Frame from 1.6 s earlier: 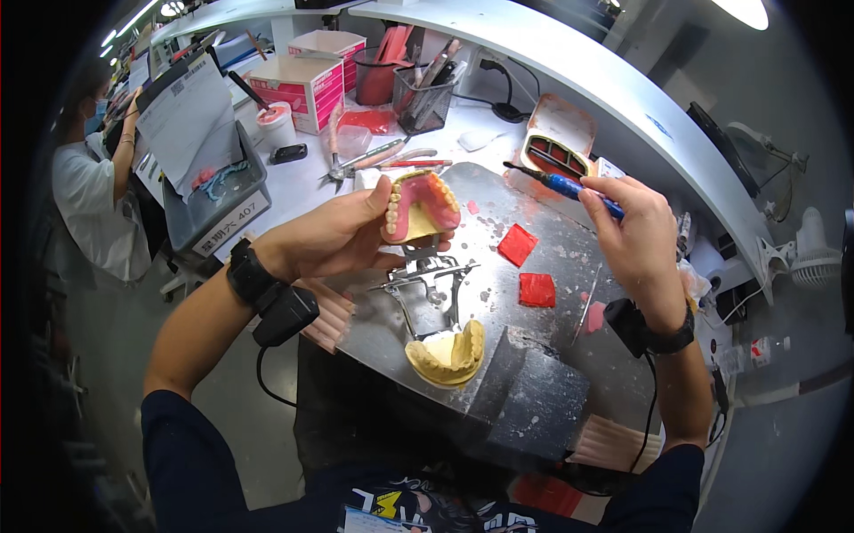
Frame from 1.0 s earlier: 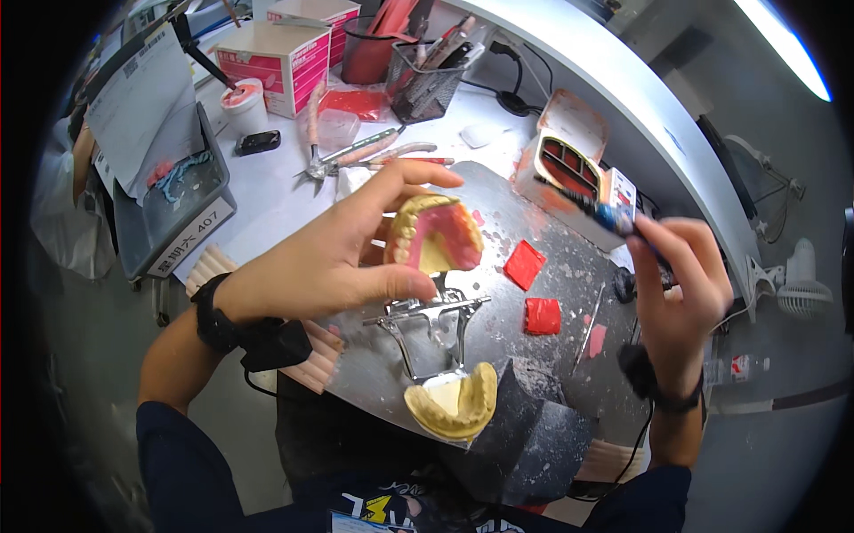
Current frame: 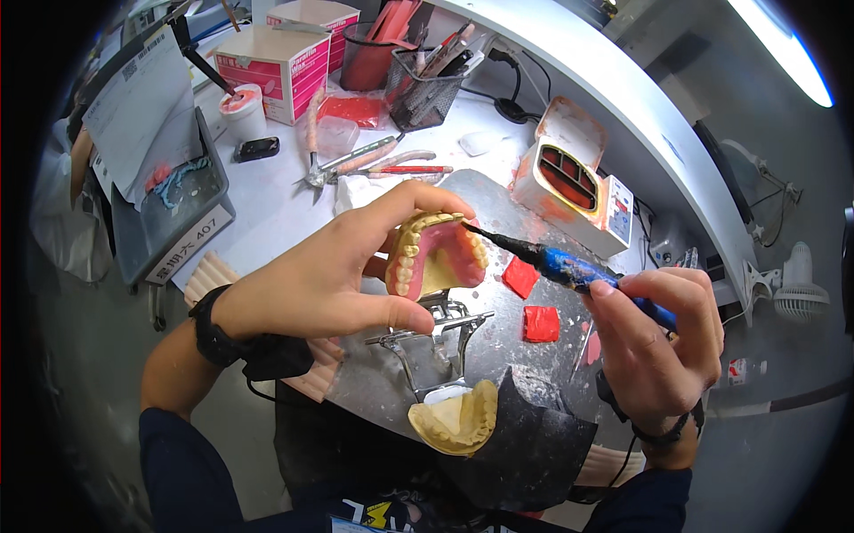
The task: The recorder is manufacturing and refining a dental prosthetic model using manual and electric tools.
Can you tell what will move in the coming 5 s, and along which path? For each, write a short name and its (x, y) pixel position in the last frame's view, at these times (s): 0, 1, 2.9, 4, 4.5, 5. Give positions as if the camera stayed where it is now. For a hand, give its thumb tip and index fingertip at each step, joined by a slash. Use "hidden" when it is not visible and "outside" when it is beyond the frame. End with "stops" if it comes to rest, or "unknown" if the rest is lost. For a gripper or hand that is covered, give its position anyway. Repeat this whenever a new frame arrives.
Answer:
metal articulator with yellow dental casts: (438, 320) (441, 314) (481, 350) (486, 326) (490, 336) (497, 340)
blue electric wax knife: (567, 268) (588, 275) hidden (677, 358) stops
left hand: (434, 351)/(464, 216) (424, 306)/(448, 191) (435, 400)/(424, 287) (492, 355)/(494, 329) (503, 351)/(511, 345) (496, 348)/(502, 347)
right hand: (601, 312)/(600, 285) (627, 311)/(640, 291) unknown

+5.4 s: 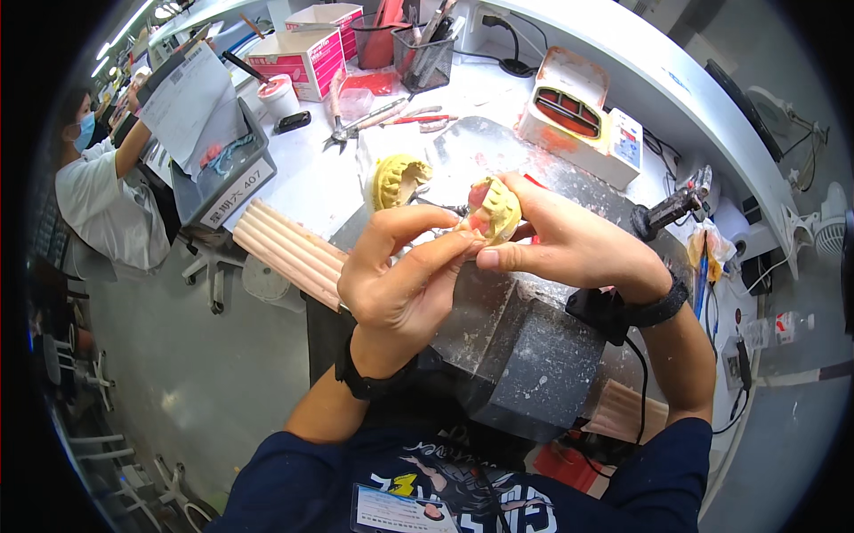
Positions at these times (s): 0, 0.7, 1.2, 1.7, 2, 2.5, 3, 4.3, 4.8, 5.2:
metal articulator with yellow dental casts: (454, 203) (466, 224) (439, 221) (439, 221) (439, 221) (439, 221) (439, 221) (452, 204) stops
small artificial tooth: (475, 235) (439, 293) (419, 300) (452, 317) (449, 311) (444, 301) hidden hidden (488, 231) (492, 231)
pink wax piece: hidden hidden (604, 270) (632, 247) (603, 244) (578, 200) (572, 216) hidden hidden hidden
thick crumpled red wax square: (548, 243) (548, 243) (548, 243) (548, 243) (548, 243) (548, 243) (551, 253) (555, 270) stops
left hand: (467, 240)/(466, 231) (429, 299)/(423, 299) (426, 298)/(408, 292) (455, 322)/(438, 303) (458, 315)/(453, 300) (447, 301)/(436, 304) (437, 300)/(432, 298) (488, 246)/(487, 227) (480, 240)/(479, 225) (481, 237)/(482, 224)
right hand: (479, 268)/(477, 201) (521, 278)/(507, 214) (615, 262)/(619, 251) (627, 242)/(620, 246) (604, 242)/(594, 231) (578, 197)/(574, 205) (560, 232)/(573, 220) (497, 281)/(455, 189) stops

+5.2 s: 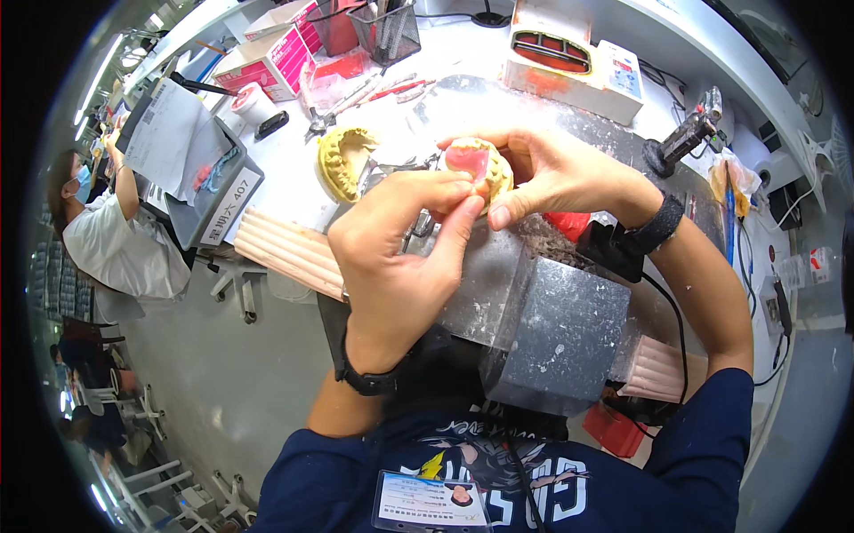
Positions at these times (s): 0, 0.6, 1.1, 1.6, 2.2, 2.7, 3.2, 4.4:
metal articulator with yellow dental casts: (424, 168) (432, 169) (443, 175) (440, 190) (438, 205) (446, 188) (429, 199) (437, 189)
left hand: (467, 200)/(463, 184) (459, 196)/(417, 181) (455, 212)/(402, 141) (427, 243)/(392, 121) (446, 262)/(420, 147) (465, 278)/(407, 125) (442, 276)/(401, 135) (403, 189)/(401, 161)
right hand: (489, 240)/(440, 159) (479, 235)/(439, 157) (481, 221)/(443, 155) (398, 115)/(411, 154) (433, 196)/(425, 157) (445, 152)/(423, 144) (428, 156)/(428, 194) (412, 138)/(435, 202)

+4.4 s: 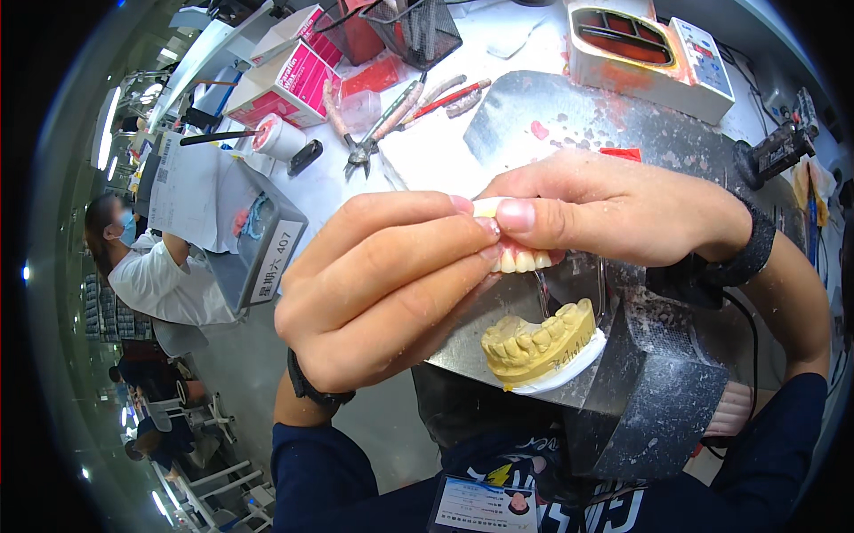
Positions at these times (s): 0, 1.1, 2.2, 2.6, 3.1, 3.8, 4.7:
metal articulator with yellow dental casts: (534, 293) (543, 302) (543, 287) (524, 291) (519, 286) (511, 244) (489, 226)
blue electric wax knife: (811, 224) (811, 224) (811, 224) (811, 224) (811, 224) hidden (794, 206)
left hand: (482, 267)/(479, 245) (510, 346)/(492, 265) (505, 329)/(510, 247) (529, 383)/(474, 197) (524, 375)/(474, 204) (499, 296)/(502, 151) (481, 222)/(493, 77)
right hand: (490, 214)/(521, 266) (529, 267)/(504, 249) (544, 245)/(506, 231) (543, 289)/(495, 207) (528, 274)/(497, 215) (514, 182)/(457, 122) (809, 169)/(808, 154)

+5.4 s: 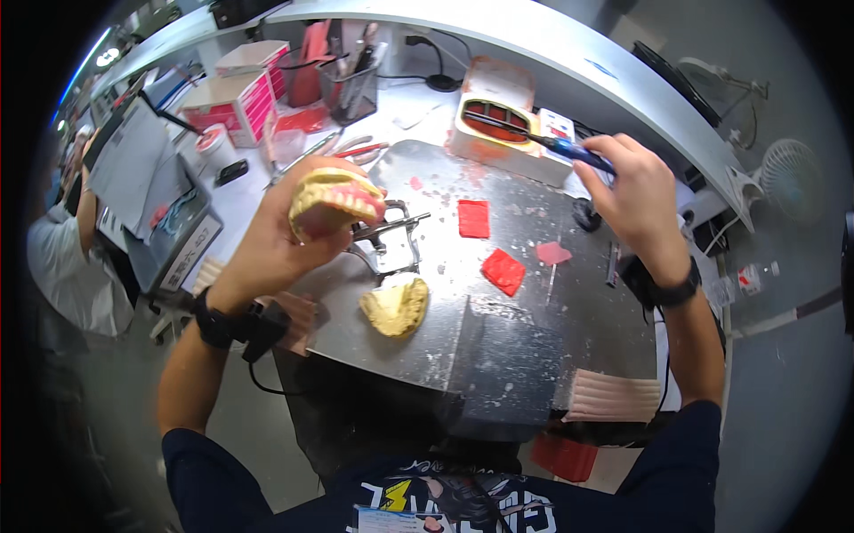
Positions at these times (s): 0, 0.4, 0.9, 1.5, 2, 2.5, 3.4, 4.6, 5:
metal articulator with yellow dental casts: (371, 243) (367, 270) (378, 279) (386, 280) (389, 278) (388, 262) (409, 237) stops
blue electric wax knife: (560, 147) (531, 129) (446, 231) (453, 267) (470, 272) (560, 171) (544, 135) (466, 155) (467, 161)
left hand: (345, 245)/(355, 179) (350, 269)/(338, 212) (367, 286)/(369, 218) (383, 285)/(380, 219) (376, 282)/(380, 218) (377, 253)/(389, 191) (402, 210)/(406, 156) (397, 202)/(403, 151) (397, 203)/(404, 156)
right hand: (588, 162)/(596, 155) (562, 132)/(570, 131) (532, 242)/(536, 201) (527, 278)/(527, 243) (533, 289)/(535, 254) (581, 184)/(587, 169) (574, 147)/(579, 138) (513, 176)/(503, 149) (510, 182)/(501, 157)

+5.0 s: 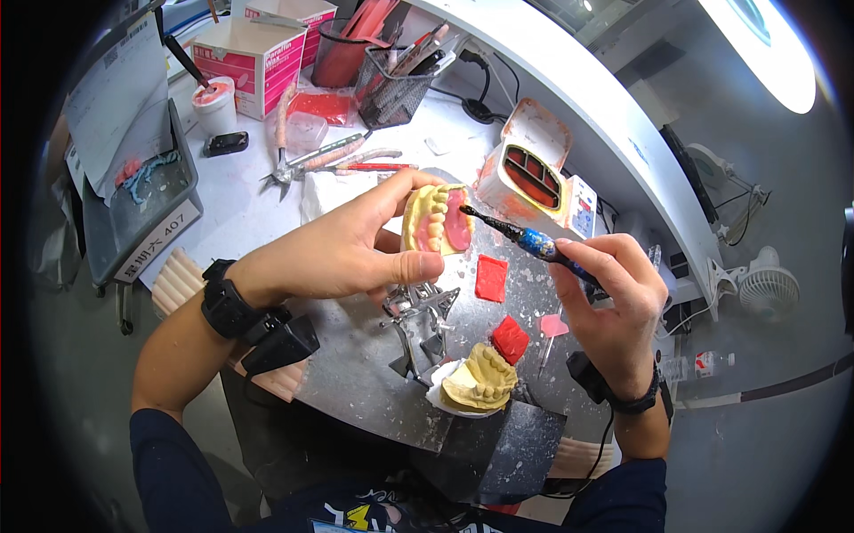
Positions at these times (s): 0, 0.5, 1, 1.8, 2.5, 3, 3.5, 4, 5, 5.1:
metal articulator with yellow dental casts: (438, 296) (438, 296) (436, 296) (439, 294) (402, 301) (348, 264) (188, 330) hidden hidden hidden
blue electric wax knife: (536, 243) (534, 250) (531, 257) (541, 253) (661, 266) (630, 315) (624, 358) stops
left hand: (452, 269)/(449, 197) (452, 268)/(452, 197) (452, 273)/(449, 191) (450, 273)/(450, 192) (395, 264)/(405, 176) (391, 204)/(385, 190) (226, 228)/(245, 180) (575, 529)/(589, 510) (548, 501)/(561, 493) (548, 500)/(561, 492)
right hand: (558, 266)/(565, 245) (550, 276)/(558, 250) (546, 282)/(554, 256) (557, 280)/(567, 256) (662, 293)/(676, 273) (618, 322)/(633, 310) (533, 505)/(535, 504) (554, 454)/(568, 437) outside outside

